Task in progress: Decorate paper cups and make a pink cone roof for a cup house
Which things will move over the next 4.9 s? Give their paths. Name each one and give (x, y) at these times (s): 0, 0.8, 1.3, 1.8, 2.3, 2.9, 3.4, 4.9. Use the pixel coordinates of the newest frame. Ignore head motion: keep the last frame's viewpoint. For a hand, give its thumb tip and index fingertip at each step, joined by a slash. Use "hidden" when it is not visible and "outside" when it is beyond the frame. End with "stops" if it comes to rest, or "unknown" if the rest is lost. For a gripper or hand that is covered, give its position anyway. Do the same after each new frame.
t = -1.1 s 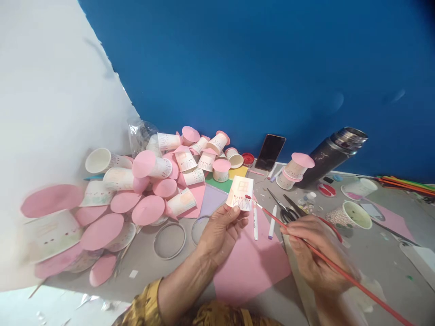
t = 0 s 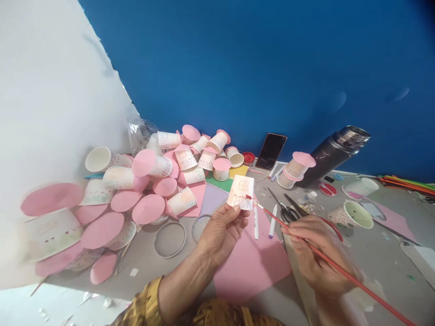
white patterned paper cup: (241, 192) (242, 194) (243, 195) (243, 193) (233, 187) (222, 184) (248, 203) (259, 229)
long red paintbrush: (319, 254) (316, 255) (320, 257) (343, 247) (326, 137) (256, 128) (237, 134) (237, 134)
left hand: (242, 207)/(239, 205) (246, 209)/(241, 213) (246, 209)/(240, 213) (243, 204)/(237, 208) (224, 199)/(225, 199) (213, 196)/(213, 194) (231, 208)/(234, 209) (237, 236)/(239, 242)
right hand: (291, 234)/(289, 234) (287, 236)/(283, 236) (288, 236)/(285, 236) (302, 221)/(299, 218) (288, 141)/(283, 146) (250, 141)/(253, 143) (260, 193)/(246, 189) (265, 219)/(257, 202)

